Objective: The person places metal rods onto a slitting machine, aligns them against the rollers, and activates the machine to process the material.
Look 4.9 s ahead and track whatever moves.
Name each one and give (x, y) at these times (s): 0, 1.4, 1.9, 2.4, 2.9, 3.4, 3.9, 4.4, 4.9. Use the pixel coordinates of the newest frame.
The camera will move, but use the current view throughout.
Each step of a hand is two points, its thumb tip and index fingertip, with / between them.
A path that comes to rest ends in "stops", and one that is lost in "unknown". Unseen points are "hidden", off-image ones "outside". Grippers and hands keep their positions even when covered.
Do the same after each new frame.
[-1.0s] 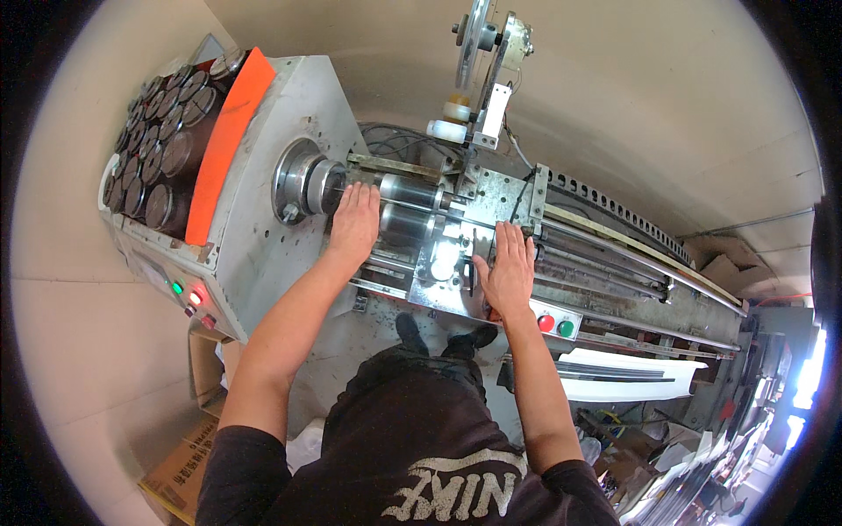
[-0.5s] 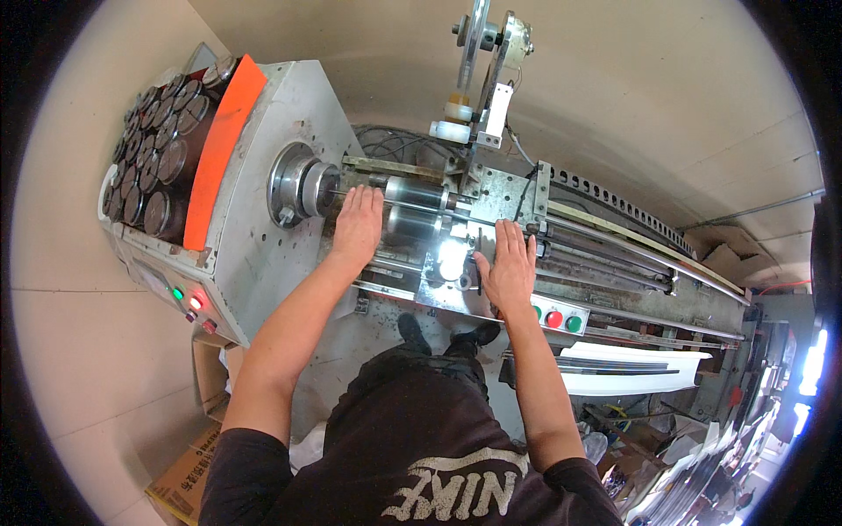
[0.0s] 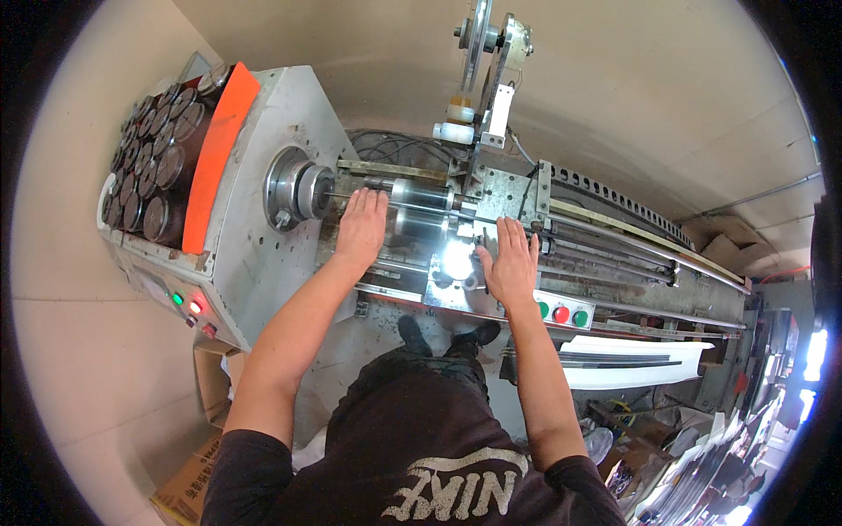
left hand: (375, 216)/(380, 192) (367, 224)/(377, 198) (376, 225)/(386, 204) (364, 224)/(368, 201) (358, 223)/(362, 202) (382, 225)/(390, 205) (399, 230)/(407, 207) (384, 225)/(391, 205) (355, 218)/(360, 205)
right hand: (482, 250)/(504, 220) (446, 233)/(469, 213) (455, 237)/(478, 216) (461, 240)/(481, 219) (462, 239)/(484, 219) (465, 239)/(487, 219) (468, 240)/(489, 221) (473, 241)/(495, 221) (478, 241)/(498, 221)

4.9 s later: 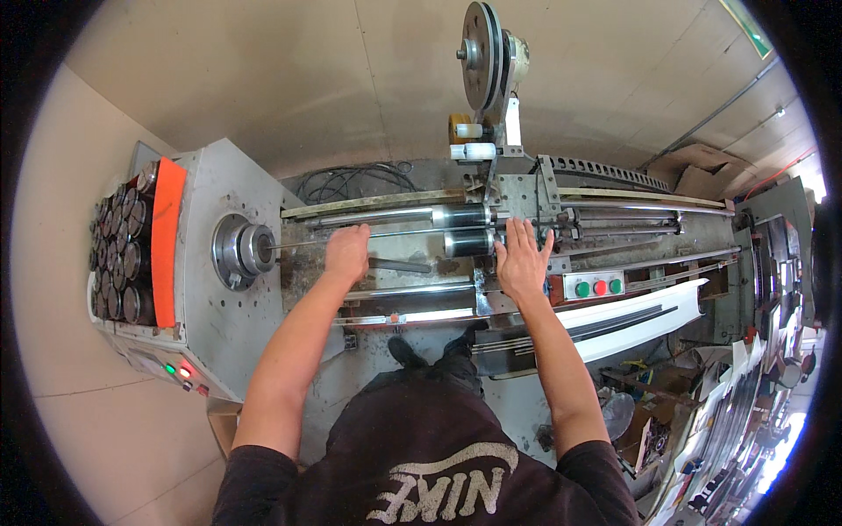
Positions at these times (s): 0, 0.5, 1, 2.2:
left hand: (361, 252)/(364, 238) (364, 253)/(364, 238) (414, 244)/(404, 234) (404, 243)/(406, 233)

